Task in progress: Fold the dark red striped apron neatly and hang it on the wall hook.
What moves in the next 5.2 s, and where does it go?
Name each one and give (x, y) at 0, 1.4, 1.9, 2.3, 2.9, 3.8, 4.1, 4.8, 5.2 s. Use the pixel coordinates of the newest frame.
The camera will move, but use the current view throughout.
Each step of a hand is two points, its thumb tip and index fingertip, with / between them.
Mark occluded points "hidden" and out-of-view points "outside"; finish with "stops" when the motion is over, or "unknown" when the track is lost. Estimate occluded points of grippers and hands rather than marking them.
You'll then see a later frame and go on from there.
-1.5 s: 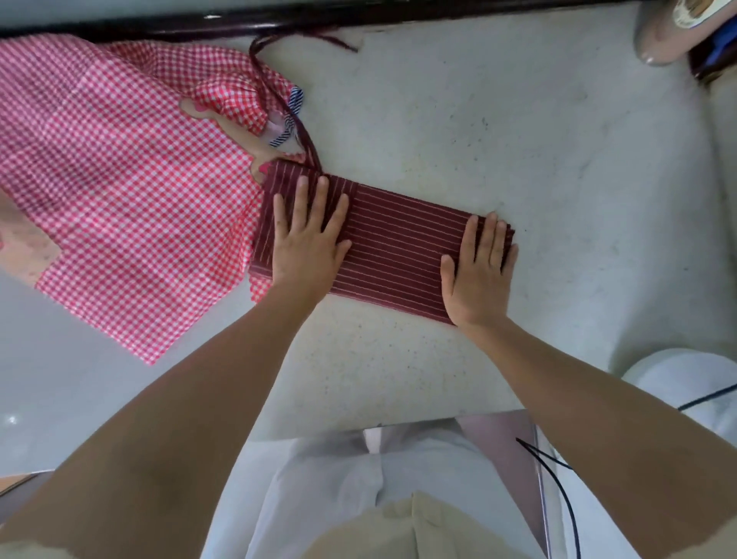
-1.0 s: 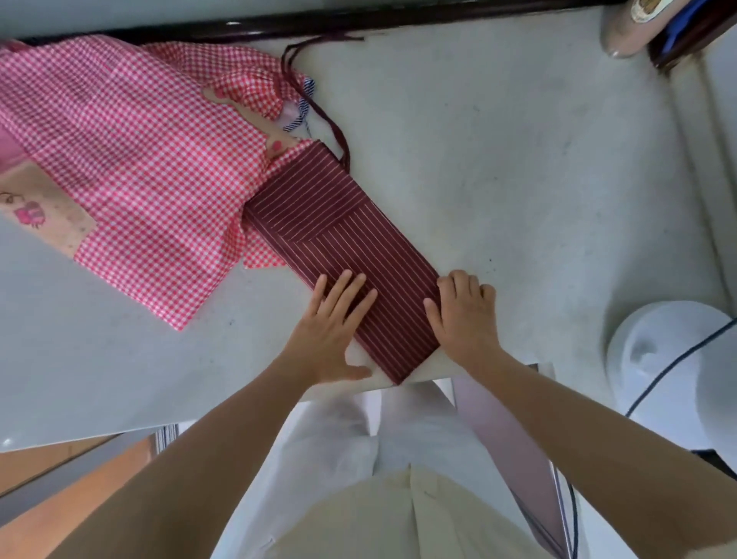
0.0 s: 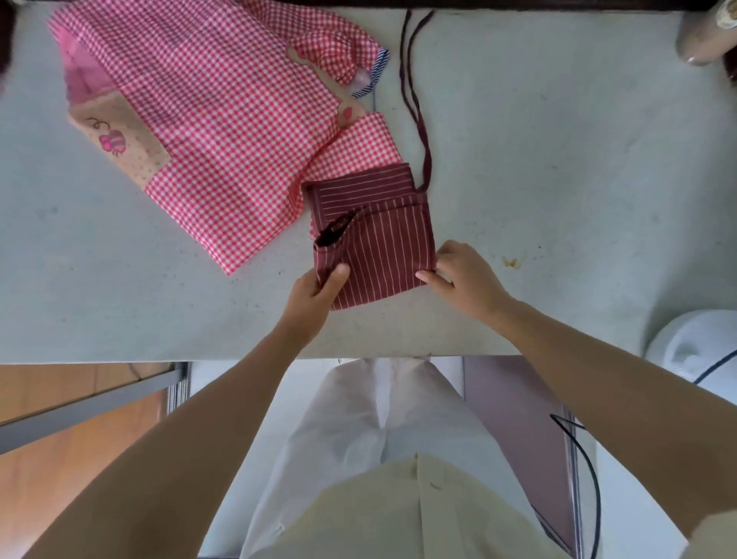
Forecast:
dark red striped apron: (371, 239) (388, 222) (385, 230) (391, 221) (389, 202) (408, 205) (419, 199) (377, 217) (371, 196)
left hand: (352, 265)/(351, 280) (382, 246)/(377, 206) (369, 288)/(368, 229) (366, 264)/(375, 237) (357, 199)/(346, 220) (400, 202)/(374, 185) (422, 190)/(402, 179) (381, 186)/(385, 170) (364, 155)/(362, 144)
right hand: (416, 273)/(428, 280) (381, 233)/(375, 194) (400, 235)/(405, 197) (437, 270)/(415, 234) (419, 190)/(437, 208) (432, 210)/(440, 239) (438, 186)/(439, 184) (430, 164)/(427, 172) (384, 176)/(368, 170)

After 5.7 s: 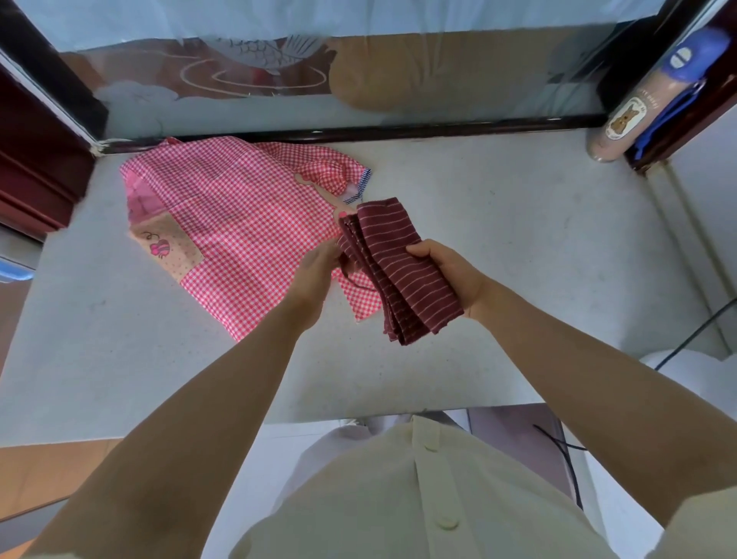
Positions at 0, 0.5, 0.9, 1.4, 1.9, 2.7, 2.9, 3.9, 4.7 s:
dark red striped apron: (400, 271) (412, 290) (403, 327) (379, 305) (371, 256) (382, 300) (389, 308) (391, 318) (394, 323)
left hand: (341, 244)/(359, 261) (396, 306)/(397, 303) (403, 317)/(395, 296) (381, 281)/(367, 264) (352, 246)/(340, 249) (354, 284)/(362, 279) (357, 299)/(365, 291) (386, 302)/(392, 307) (392, 313)/(393, 308)
right hand: (406, 249)/(387, 259) (400, 268)/(398, 270) (390, 309)/(385, 309) (376, 263)/(384, 258) (371, 259)/(380, 277) (410, 290)/(391, 298) (394, 301)/(392, 296) (428, 302)/(424, 302) (383, 301)/(383, 307)

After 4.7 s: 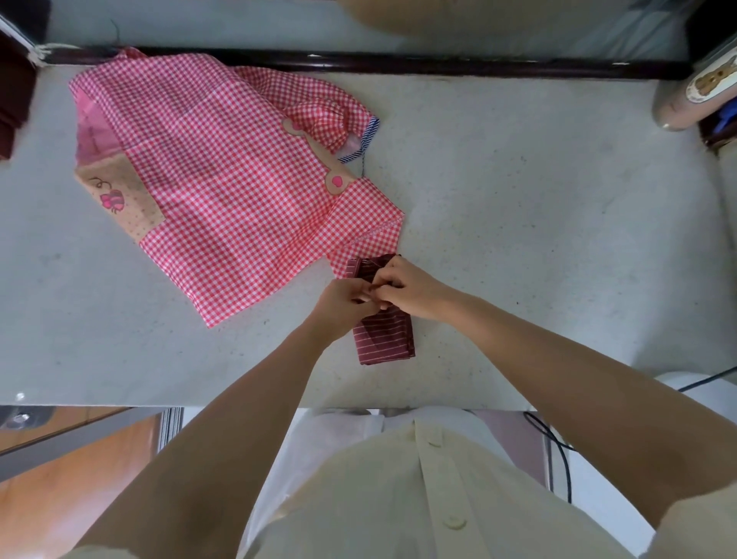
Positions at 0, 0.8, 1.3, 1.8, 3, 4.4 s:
left hand: (382, 304)/(384, 298) (364, 291)/(348, 266) (372, 308)/(365, 297) (353, 293)/(348, 309) (373, 291)/(372, 290) (351, 280)/(363, 282)
right hand: (373, 290)/(373, 298) (375, 299)/(374, 294) (379, 291)/(376, 296) (382, 291)/(373, 294) (379, 284)/(375, 281) (364, 285)/(386, 310)

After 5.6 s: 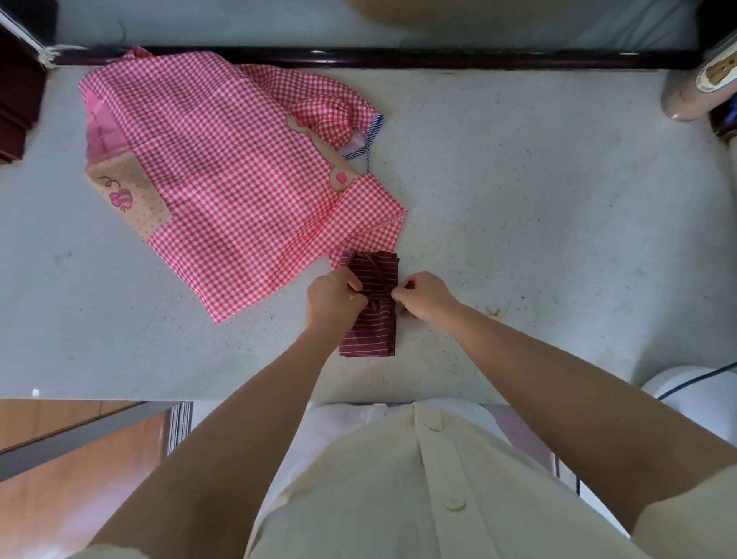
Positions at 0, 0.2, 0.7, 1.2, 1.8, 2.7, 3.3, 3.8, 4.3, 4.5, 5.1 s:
dark red striped apron: (372, 304) (366, 307) (391, 251) (497, 233) hidden hidden hidden hidden hidden hidden hidden
left hand: (356, 295)/(360, 286) (351, 291)/(360, 285) (372, 212)/(381, 202) (476, 143)/(468, 172) outside unknown
right hand: (391, 291)/(399, 303) (363, 306)/(369, 302) (405, 237)/(441, 217) (493, 223)/(506, 208) outside unknown

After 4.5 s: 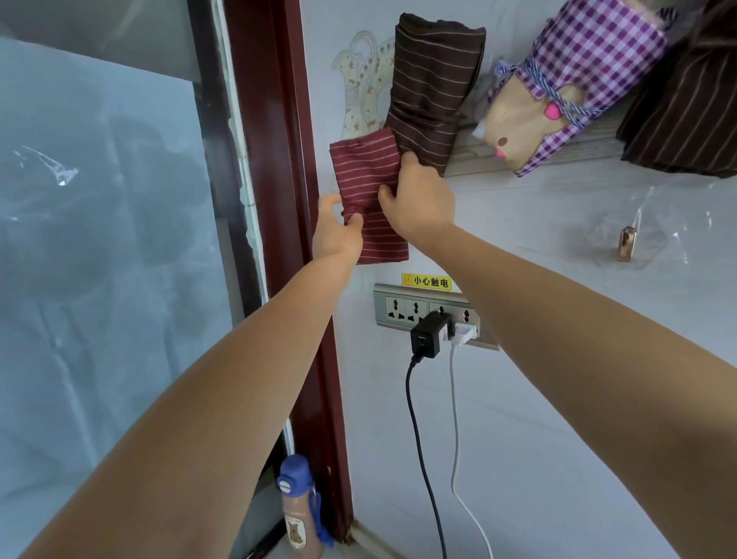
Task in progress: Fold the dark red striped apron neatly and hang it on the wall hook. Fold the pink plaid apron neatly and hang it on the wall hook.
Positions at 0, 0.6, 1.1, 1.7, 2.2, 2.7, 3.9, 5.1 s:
dark red striped apron: (370, 198) (374, 229) (377, 235) (384, 256) hidden hidden hidden hidden
left hand: (353, 213)/(341, 196) (358, 235)/(349, 224) (364, 271)/(356, 263) outside unknown
right hand: (389, 178)/(401, 172) (385, 212)/(393, 214) (397, 252)/(406, 253) outside unknown

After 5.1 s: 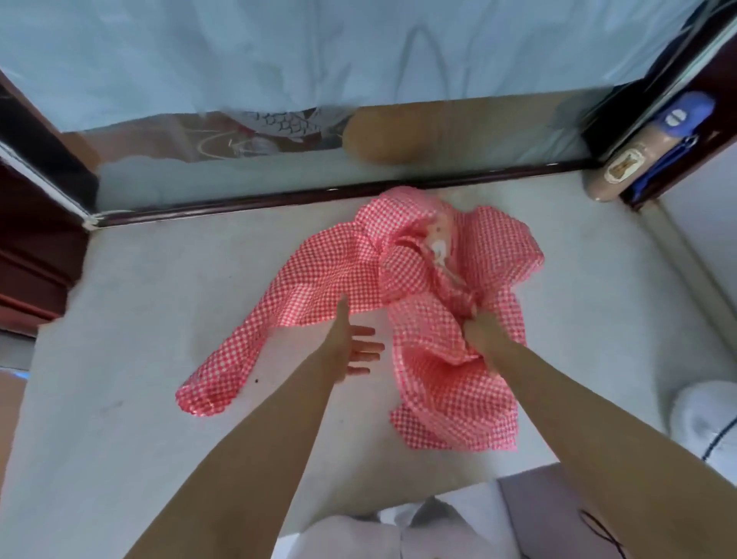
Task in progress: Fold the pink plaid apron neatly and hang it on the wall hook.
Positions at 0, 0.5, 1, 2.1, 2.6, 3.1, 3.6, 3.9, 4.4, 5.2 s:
pink plaid apron: (420, 305) (429, 345) (405, 327) (386, 329) (370, 355) (369, 353) (388, 348) (392, 360) (430, 362) (438, 336)
left hand: (343, 294)/(378, 336) (380, 340)/(363, 348) (385, 290)/(385, 283) (290, 253)/(295, 250) (307, 325)/(295, 326) (277, 299)/(275, 281) (333, 386)/(313, 398) (321, 354)/(313, 356) (338, 331)/(323, 333) (301, 304)/(293, 306)
right hand: (460, 322)/(461, 312) (424, 334)/(425, 315) (449, 300)/(459, 290) (472, 248)/(466, 265) (387, 327)/(392, 341) (478, 333)/(474, 330) (381, 309)/(416, 258) (413, 295)/(415, 297) (493, 378)/(514, 388) (504, 265)/(511, 267)

